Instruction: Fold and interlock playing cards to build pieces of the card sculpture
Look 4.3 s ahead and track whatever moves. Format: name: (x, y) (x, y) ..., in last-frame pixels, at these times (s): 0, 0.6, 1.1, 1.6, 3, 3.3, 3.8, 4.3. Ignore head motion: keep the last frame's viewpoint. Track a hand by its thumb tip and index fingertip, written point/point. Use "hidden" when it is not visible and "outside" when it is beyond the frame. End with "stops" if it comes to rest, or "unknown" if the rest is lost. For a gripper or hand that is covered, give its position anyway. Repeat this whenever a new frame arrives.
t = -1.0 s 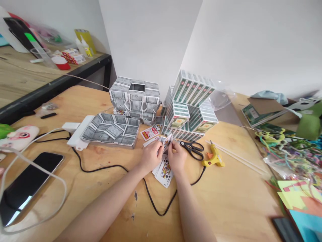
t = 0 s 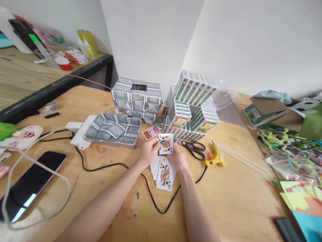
king of spades playing card: (166, 144) (165, 145) (164, 143) (158, 144) (172, 141) stops
loose pile of playing cards: (164, 173) (164, 173) (164, 173) (164, 173) (164, 173) (162, 171) (169, 179) (163, 170)
left hand: (161, 143)/(157, 149) (161, 144)/(157, 150) (159, 142)/(158, 146) (165, 144)/(165, 141) (169, 155)/(172, 150) (189, 188)/(187, 182) (176, 191)/(180, 168) (165, 178)/(175, 163)
right hand: (173, 141)/(165, 143) (171, 142)/(168, 150) (166, 145)/(165, 149) (161, 148)/(162, 153) (178, 141)/(175, 141) stops

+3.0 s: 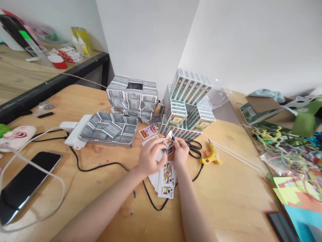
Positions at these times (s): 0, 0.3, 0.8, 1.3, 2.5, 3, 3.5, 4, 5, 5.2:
king of spades playing card: (169, 140) (169, 138) (169, 138) (169, 138) (168, 138) (168, 138) (168, 137) (165, 136) (158, 143) (158, 143)
loose pile of playing cards: (164, 179) (157, 168) (163, 175) (158, 167) (148, 138) (150, 135) (146, 131) stops
left hand: (165, 154)/(168, 149) (185, 186)/(184, 180) (173, 190)/(177, 167) (162, 177)/(172, 161) (147, 148)/(151, 137) (155, 141)/(151, 128) (153, 152)/(152, 153) (161, 148)/(158, 149) (157, 141)/(159, 141) (156, 141)/(158, 132)
right hand: (175, 140)/(172, 140) (175, 139)/(173, 139) (176, 139)/(173, 138) (176, 139)/(173, 138) (174, 139)/(173, 138) (175, 139)/(173, 138) (174, 139)/(172, 139) (171, 140)/(171, 139) (163, 144)/(161, 140) (163, 144)/(162, 139)

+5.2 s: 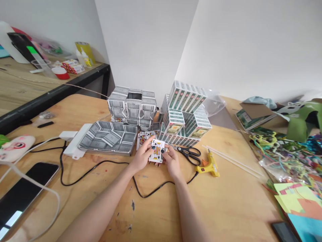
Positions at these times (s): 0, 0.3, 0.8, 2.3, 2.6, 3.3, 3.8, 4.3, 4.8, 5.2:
left hand: (155, 150)/(157, 140) (155, 150)/(156, 139) (154, 148)/(155, 139) (154, 147)/(157, 141) (154, 147)/(157, 140) (153, 147)/(157, 141) (154, 147)/(158, 142) (154, 148)/(157, 142) (155, 148)/(158, 145) (155, 149)/(158, 148)

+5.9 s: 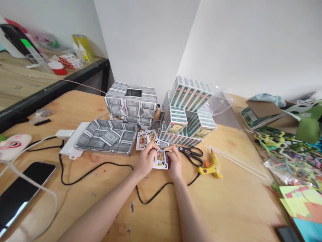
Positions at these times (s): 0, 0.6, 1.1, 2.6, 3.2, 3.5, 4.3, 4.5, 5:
king of spades playing card: (160, 158) (158, 157) (159, 152) (158, 154) (156, 154) (161, 153) (161, 147) (161, 148) (157, 151)
left hand: (155, 151)/(158, 152) (155, 150)/(158, 150) (158, 148)/(158, 145) (155, 150)/(155, 153) (151, 146)/(151, 148) (158, 150)/(158, 149) (158, 150)/(156, 144) (158, 149)/(153, 150) (152, 145)/(154, 142)
right hand: (167, 153)/(167, 153) (164, 150)/(162, 154) (165, 150)/(162, 157) (159, 156)/(157, 154) (160, 156)/(157, 153) (165, 152)/(162, 151) (169, 149)/(166, 151) (169, 150)/(169, 151) (166, 151)/(164, 151)

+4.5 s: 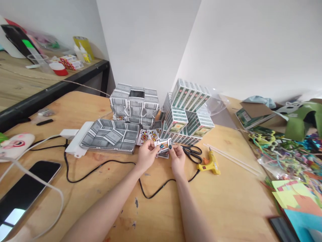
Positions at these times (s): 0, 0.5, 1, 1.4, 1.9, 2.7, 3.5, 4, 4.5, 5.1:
king of spades playing card: (163, 146) (160, 149) (162, 145) (160, 146) (158, 150) (160, 153) (158, 154) (158, 156) (157, 156) (160, 156)
left hand: (160, 147)/(156, 148) (155, 143)/(156, 140) (155, 142)/(158, 144) (154, 144)/(158, 143) (153, 146)/(157, 145) (155, 148)/(158, 146) (156, 145)/(156, 148) (158, 147)/(160, 146) (156, 149)/(161, 147) (159, 150)/(160, 149)
right hand: (171, 147)/(170, 148) (168, 148)/(166, 149) (165, 150)/(166, 147) (161, 153)/(162, 151) (162, 149)/(160, 149) (165, 151)/(165, 150) (163, 152)/(164, 152) (163, 151)/(156, 159) (160, 152)/(156, 155) (162, 151)/(162, 159)

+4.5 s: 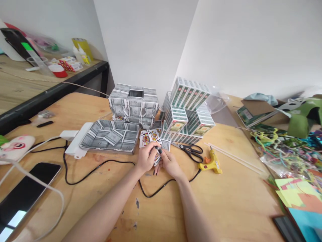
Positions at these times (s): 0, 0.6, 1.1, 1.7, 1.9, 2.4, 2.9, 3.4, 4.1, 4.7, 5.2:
king of spades playing card: (157, 156) (161, 156) (162, 154) (163, 152) (163, 152) (164, 152) (164, 152) (164, 152) (166, 151) (165, 151) (161, 149)
left hand: (156, 148)/(161, 146) (159, 150)/(161, 148) (159, 150)/(164, 146) (159, 152)/(164, 147) (160, 152)/(164, 147) (160, 153)/(165, 147) (160, 153)/(163, 148) (159, 154)/(163, 149) (160, 154)/(164, 150) (160, 154)/(163, 149) (156, 152)/(159, 145)
right hand: (160, 151)/(156, 155) (163, 150)/(162, 158) (165, 150)/(160, 150) (166, 152)/(161, 149) (166, 152)/(161, 149) (168, 152)/(163, 149) (167, 150)/(163, 149) (169, 153)/(164, 147) (171, 153)/(165, 147) (171, 151)/(165, 147) (166, 149)/(166, 145)

